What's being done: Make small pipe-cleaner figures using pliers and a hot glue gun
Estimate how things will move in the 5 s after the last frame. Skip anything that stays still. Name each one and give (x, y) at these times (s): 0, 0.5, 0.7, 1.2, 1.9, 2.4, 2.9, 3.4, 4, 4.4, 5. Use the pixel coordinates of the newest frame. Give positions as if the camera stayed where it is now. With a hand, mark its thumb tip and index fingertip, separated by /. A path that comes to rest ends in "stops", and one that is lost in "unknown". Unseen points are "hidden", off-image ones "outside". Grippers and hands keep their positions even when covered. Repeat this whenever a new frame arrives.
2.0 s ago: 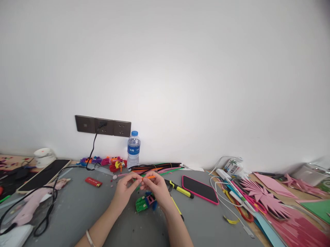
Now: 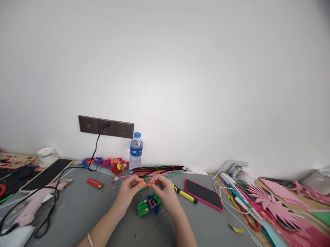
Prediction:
small orange pipe-cleaner piece: (147, 185) (147, 187) (149, 188) (149, 190) (150, 186) (149, 185) (150, 185) (147, 186) (147, 183) (146, 179) (142, 179)
left hand: (146, 181)/(142, 185) (148, 185)/(143, 188) (148, 186)/(141, 189) (151, 193)/(140, 191) (150, 190)/(148, 192) (146, 186)/(147, 189) (146, 186)/(145, 192) (147, 185)/(143, 192) (146, 187)/(146, 195) (144, 180)/(144, 185) (143, 179)/(143, 183)
right hand: (149, 183)/(150, 184) (149, 186)/(149, 186) (149, 188)/(149, 188) (148, 194)/(146, 186) (151, 185)/(151, 186) (149, 184)/(150, 185) (149, 185)/(150, 186) (149, 184)/(149, 186) (149, 183)/(147, 185) (152, 178)/(150, 182) (145, 182)/(144, 187)

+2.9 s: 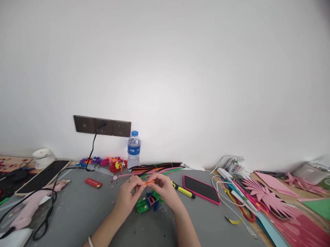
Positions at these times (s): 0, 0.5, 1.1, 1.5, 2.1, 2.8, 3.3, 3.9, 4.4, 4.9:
small orange pipe-cleaner piece: (148, 183) (145, 184) (145, 181) (145, 177) (140, 177) (140, 177) (142, 184) (143, 198) (145, 191) (144, 184)
left hand: (145, 184)/(144, 190) (146, 183)/(141, 190) (145, 185)/(144, 193) (142, 178)/(143, 183) (141, 177)/(142, 181) (142, 178)/(142, 182) (145, 184)/(142, 192) (145, 201)/(143, 207) (146, 190)/(143, 199) (145, 186)/(143, 191)
right hand: (148, 183)/(148, 184) (147, 182)/(147, 183) (147, 181)/(146, 183) (150, 176)/(149, 179) (144, 180)/(143, 185) (144, 182)/(145, 184) (144, 186)/(146, 188) (142, 204)/(141, 199) (146, 188)/(146, 191) (146, 182)/(146, 185)

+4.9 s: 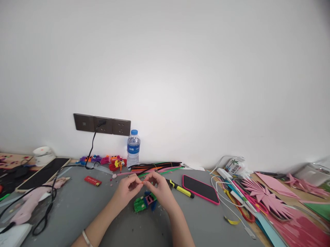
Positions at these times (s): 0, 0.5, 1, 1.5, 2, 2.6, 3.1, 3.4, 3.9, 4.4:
left hand: (143, 184)/(141, 189) (141, 183)/(139, 190) (141, 180)/(141, 181) (140, 179)/(139, 182) (140, 179)/(141, 182) (138, 179)/(137, 184) (135, 180)/(135, 186) (134, 179)/(135, 186) (136, 178)/(138, 177) (136, 178)/(139, 178)
right hand: (145, 181)/(145, 183) (145, 181)/(144, 184) (144, 179)/(146, 182) (144, 180)/(145, 182) (145, 178)/(145, 181) (144, 178)/(143, 181) (143, 179)/(143, 183) (143, 179)/(143, 185) (145, 176)/(144, 179) (149, 174)/(147, 176)

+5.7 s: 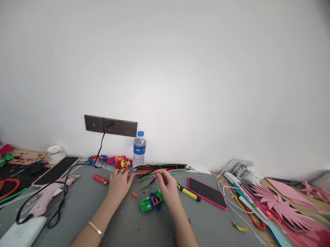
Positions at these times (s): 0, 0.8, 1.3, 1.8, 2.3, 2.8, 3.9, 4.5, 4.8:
small orange pipe-cleaner piece: (135, 195) (148, 180) (149, 182) (150, 187) (149, 182) (149, 180) (148, 181) (149, 179) (151, 184)
left hand: (132, 174)/(129, 171) (145, 179)/(147, 183) (146, 181)/(148, 186) (152, 189)/(148, 194) (151, 182)/(146, 189) (149, 178)/(147, 185) (150, 180)/(142, 188) (149, 176)/(145, 187) (150, 178)/(148, 187)
right hand: (158, 173)/(155, 174) (150, 176)/(148, 178) (153, 177)/(151, 181) (151, 181)/(149, 184) (152, 180)/(152, 182) (153, 178)/(152, 180) (152, 180)/(151, 183) (153, 177)/(152, 181) (154, 180)/(153, 183)

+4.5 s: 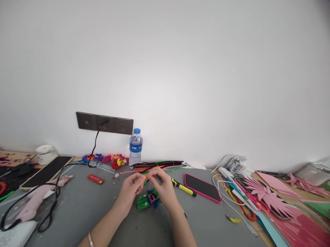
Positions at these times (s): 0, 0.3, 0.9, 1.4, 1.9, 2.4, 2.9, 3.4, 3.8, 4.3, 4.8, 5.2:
small orange pipe-cleaner piece: (146, 177) (148, 182) (146, 185) (145, 177) (145, 178) (144, 179) (144, 178) (144, 178) (143, 179) (132, 191) stops
left hand: (146, 175)/(141, 185) (146, 176)/(145, 186) (151, 185)/(144, 192) (145, 175)/(142, 183) (144, 175)/(139, 186) (145, 176)/(142, 186) (144, 175)/(141, 185) (145, 176)/(143, 182) (145, 178)/(140, 185) (144, 178)/(141, 185) (135, 183)/(132, 188) (132, 191)/(131, 193)
right hand: (149, 175)/(149, 179) (151, 178)/(150, 181) (148, 182)/(146, 185) (146, 180)/(145, 180) (145, 178)/(146, 180) (147, 179)/(144, 179) (145, 179)/(143, 177) (144, 179)/(142, 179) (144, 180)/(142, 182) (143, 181)/(142, 182) (145, 179)/(145, 183) (144, 181)/(143, 185)

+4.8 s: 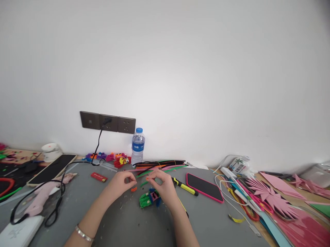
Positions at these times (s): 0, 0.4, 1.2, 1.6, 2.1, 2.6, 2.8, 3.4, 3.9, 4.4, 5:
small orange pipe-cleaner piece: (134, 189) (135, 189) (138, 179) (144, 180) (144, 178) (144, 178) (145, 179) (145, 180) (145, 179) (142, 177) (139, 175)
pink hot glue gun: (42, 196) (42, 196) (42, 196) (42, 196) (42, 196) (42, 196) (42, 196) (42, 196) (42, 196) (42, 196) (48, 187)
left hand: (137, 182)/(135, 186) (134, 190)/(133, 191) (141, 181)/(140, 184) (144, 180)/(143, 183) (144, 178)/(144, 177) (146, 176)/(144, 181) (146, 176)/(143, 183) (145, 178)/(144, 183) (143, 176)/(141, 181) (145, 178)/(142, 181) (139, 174)/(139, 178)
right hand: (147, 177)/(147, 182) (146, 180)/(145, 183) (150, 178)/(146, 179) (145, 178)/(143, 179) (146, 180)/(147, 181) (146, 180)/(147, 181) (146, 180)/(147, 182) (146, 179)/(146, 183) (148, 180)/(150, 178) (109, 191)/(102, 190) (24, 212)/(38, 197)

